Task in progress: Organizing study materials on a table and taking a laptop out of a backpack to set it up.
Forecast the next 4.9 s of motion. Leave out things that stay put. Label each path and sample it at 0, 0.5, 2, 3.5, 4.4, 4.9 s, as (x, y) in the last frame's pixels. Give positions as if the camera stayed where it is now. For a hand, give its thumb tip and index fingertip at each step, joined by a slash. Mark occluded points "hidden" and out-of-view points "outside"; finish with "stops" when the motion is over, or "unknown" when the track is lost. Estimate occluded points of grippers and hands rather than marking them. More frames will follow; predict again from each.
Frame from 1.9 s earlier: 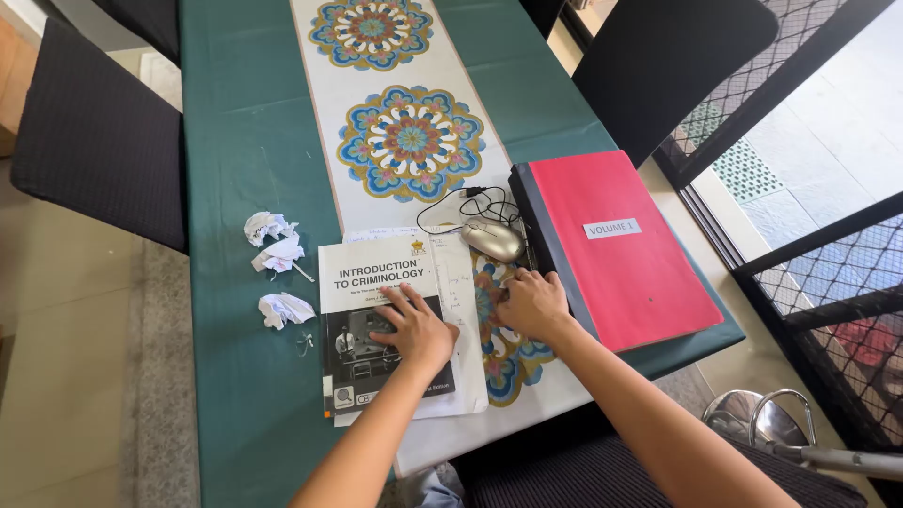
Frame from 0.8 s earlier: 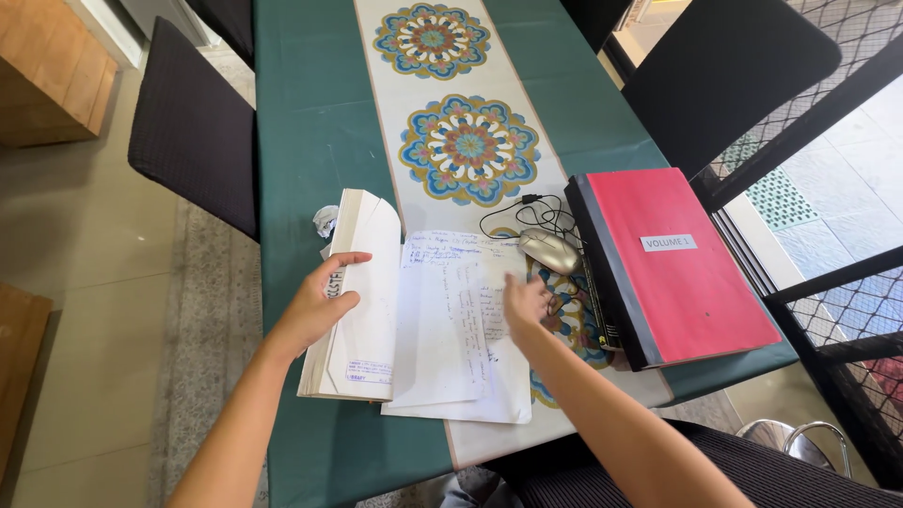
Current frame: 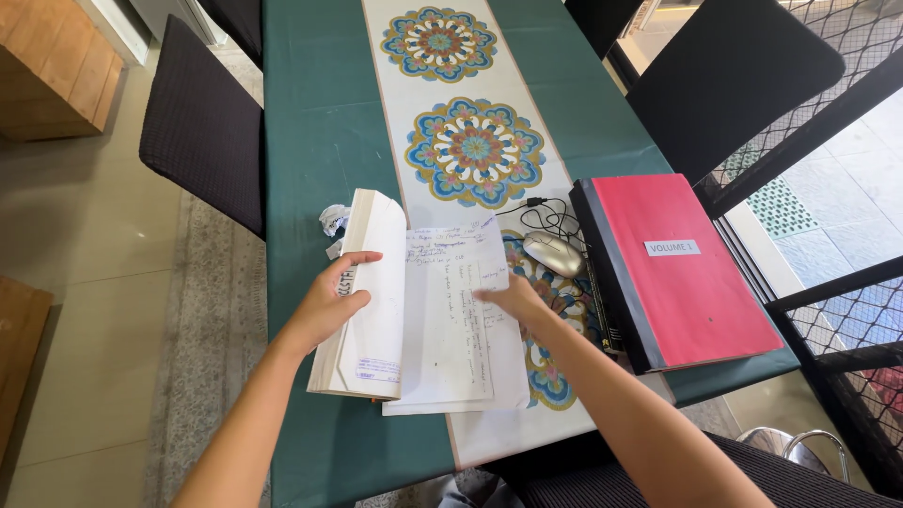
Introduction to Criminology textbook: (367, 299) (374, 302) outside outside outside outside
loose handwritten note sheets: (456, 317) (454, 322) outside outside outside (797, 144)
left hand: (365, 300)/(383, 261) (373, 302)/(393, 263) outside outside outside outside/(898, 94)
right hand: (476, 296)/(483, 284) (479, 321)/(480, 308) outside outside outside (851, 125)/(818, 135)

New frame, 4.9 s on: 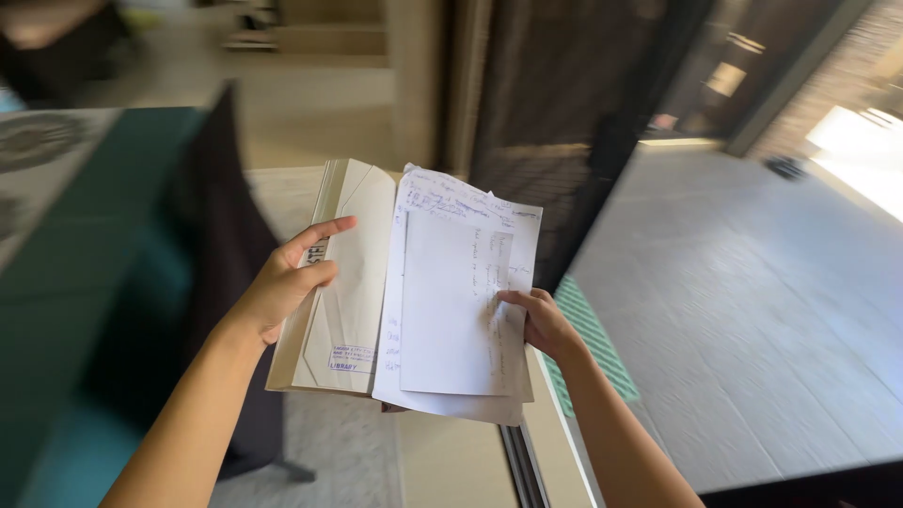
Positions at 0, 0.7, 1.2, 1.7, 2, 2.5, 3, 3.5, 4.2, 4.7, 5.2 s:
Introduction to Criminology textbook: (346, 282) (143, 296) (84, 245) (81, 204) (94, 206) (75, 212) (68, 216) (70, 219) (70, 208) (186, 267) (172, 232)
loose handwritten note sheets: (456, 294) (257, 274) (209, 232) (201, 224) (209, 232) (145, 240) (148, 247) (171, 258) (183, 267) (206, 278) (180, 250)
left hand: (336, 274)/(357, 227) (130, 299)/(135, 253) (84, 251)/(86, 213) (99, 218)/(114, 190) (125, 221)/(148, 199) (111, 230)/(136, 211) (99, 232)/(125, 213) (98, 234)/(122, 215) (115, 227)/(138, 201) (197, 274)/(202, 272) (181, 246)/(191, 227)
right hand: (504, 293)/(494, 297) (308, 264)/(308, 261) (263, 221)/(288, 202) (275, 203)/(290, 212) (288, 214)/(298, 229) (204, 248)/(241, 232) (196, 259)/(235, 250) (255, 244)/(245, 259) (240, 262)/(247, 278) (249, 267)/(258, 284) (219, 269)/(238, 276)

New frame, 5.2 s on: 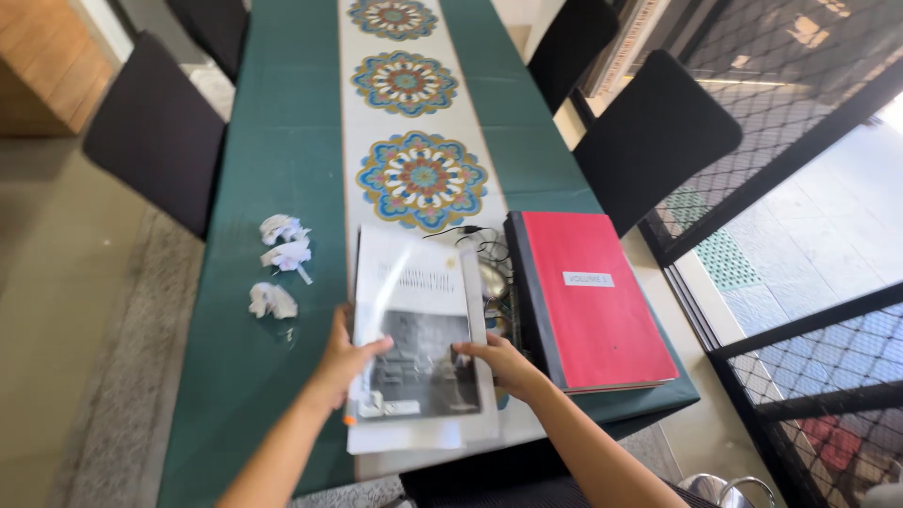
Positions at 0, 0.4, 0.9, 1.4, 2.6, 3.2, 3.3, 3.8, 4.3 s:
Introduction to Criminology textbook: (413, 332) (539, 251) (582, 308) (605, 295) (674, 323) (593, 304) (594, 303) (605, 308) (605, 308)
loose handwritten note sheets: (480, 353) (631, 270) (657, 317) (681, 316) (750, 335) (660, 322) stops
red Volume 1 book with black spine: (590, 299) (590, 299) (590, 299) (590, 219) (650, 243) (564, 227) (566, 227) (576, 228) (576, 228)
mountain picture mouse pad: hidden hidden hidden (526, 265) (556, 284) (469, 259) (446, 257) (431, 237) (442, 238)
left hand: (389, 341)/(364, 309) (500, 248)/(484, 224) (541, 328)/(495, 324) (570, 328)/(528, 297) (554, 300)/(531, 296) (446, 243)/(428, 231) (424, 246)/(408, 237) (408, 263)/(413, 252) (320, 204)/(384, 229)
right hand: (459, 349)/(459, 344) (605, 276)/(597, 282) (623, 309)/(625, 302) (649, 303)/(640, 305) (716, 331)/(694, 337) (624, 308)/(621, 302) (617, 299)/(617, 292) (442, 262)/(438, 259) (507, 243)/(500, 225)

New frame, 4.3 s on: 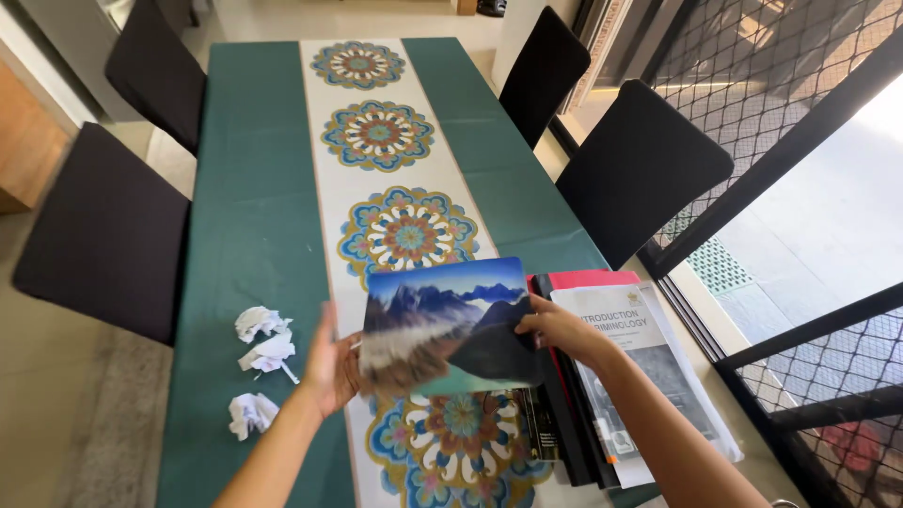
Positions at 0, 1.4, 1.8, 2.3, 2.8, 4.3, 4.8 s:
Introduction to Criminology textbook: (642, 378) (642, 378) (642, 378) (642, 378) (613, 372) (606, 382) (623, 395)
red book with black spine: (564, 395) (564, 395) (564, 395) (564, 395) (529, 338) (530, 342) (544, 365)
mountain picture mouse pad: (449, 325) (451, 249) stops
silver wired mouse: (491, 354) (491, 354) (461, 380) (457, 462) stops
dark chess-cover book: (536, 421) (536, 421) (536, 421) (536, 421) (536, 421) (536, 421) (527, 382)
left hand: (308, 305)/(382, 319) (422, 288)/(410, 254) (452, 332)/(455, 312) (508, 348)/(509, 340) (573, 387)/(553, 368) (586, 373)/(520, 366) (542, 391)/(528, 369)
right hand: (521, 319)/(508, 297) (462, 300)/(475, 288) (462, 402)/(473, 354) (517, 408)/(506, 390) (662, 398)/(716, 381) (663, 375)/(663, 385) (677, 400)/(676, 381)

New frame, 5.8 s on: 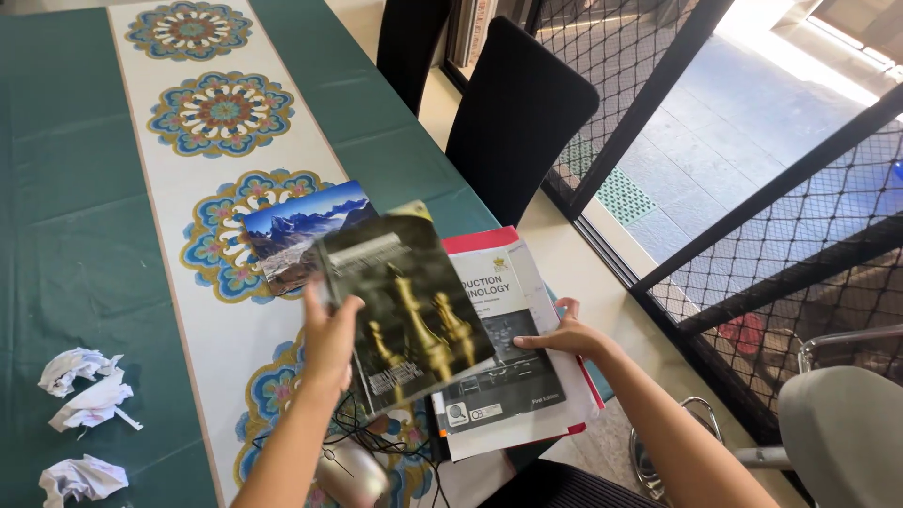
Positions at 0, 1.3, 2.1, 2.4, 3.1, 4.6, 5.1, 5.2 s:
Introduction to Criminology textbook: (501, 346) (523, 328) stops
loose handwritten note sheets: (560, 360) (586, 314) stops
red book with black spine: (435, 430) (467, 343) stops
mountain picture mouse pad: (308, 233) (308, 233) (308, 233) (308, 233) (328, 239) (343, 244) stops
dark chess-cover book: (404, 308) (480, 266) (444, 199) stops
crumpled white paper ball with tail: (93, 404) (93, 404) (93, 404) (93, 404) (93, 404) (249, 405) (224, 461) (236, 443)
left hand: (354, 303)/(320, 273) (471, 295)/(449, 278) (415, 235)/(412, 225) (428, 231)/(418, 221) (304, 282)/(276, 256) (141, 428)/(139, 395) (197, 459)/(196, 451) (203, 484)/(202, 477)
right hand: (522, 344)/(563, 305) (516, 284)/(516, 276) (476, 213)/(486, 196) (474, 222)/(493, 195) (390, 242)/(408, 239) (235, 380)/(224, 401) (207, 400)/(186, 427) (227, 408)/(213, 433)

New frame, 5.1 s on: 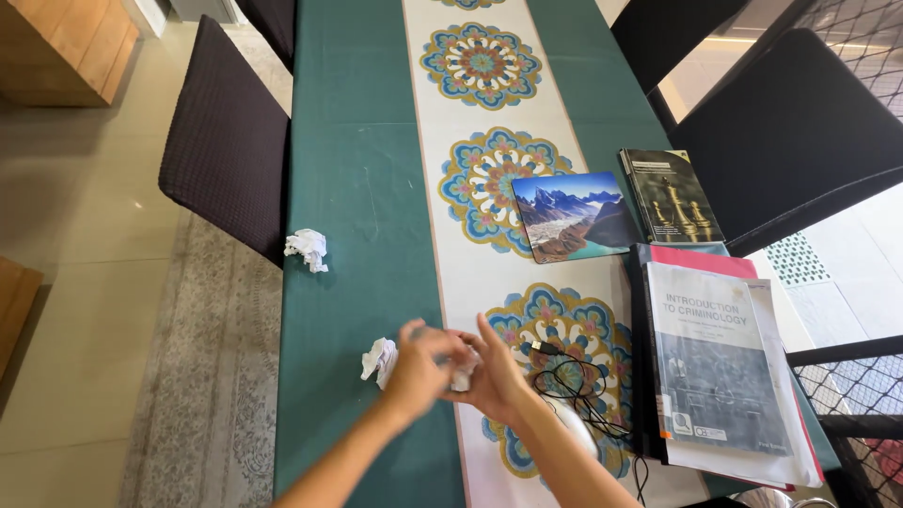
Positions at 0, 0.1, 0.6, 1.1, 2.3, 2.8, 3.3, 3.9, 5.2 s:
crumpled white paper ball: (306, 250) (306, 250) (306, 250) (306, 250) (306, 250) (306, 250) (306, 250) (306, 250) (416, 333)
crumpled white paper ball with tail: (463, 373) (467, 361) hidden hidden (500, 376) (501, 340) (449, 228) (431, 247) (428, 283)
crumpled white paper ball: (380, 361) (380, 361) (356, 347) (443, 385) (501, 357) (502, 331) (444, 215) (422, 232) (421, 271)
left hand: (462, 364)/(463, 357) (469, 387)/(471, 381) (353, 380)/(383, 353) (466, 393)/(463, 345) (398, 334)/(401, 308) (422, 274)/(414, 247) (380, 253)/(376, 234) (378, 256)/(379, 238) (395, 336)/(425, 320)
right hand: (475, 319)/(448, 334) (478, 331)/(460, 347) (477, 337)/(468, 355) (468, 331)/(453, 350) (487, 362)/(476, 346) (488, 341)/(493, 325) (448, 220)/(450, 214) (431, 240)/(431, 241) (440, 273)/(432, 270)

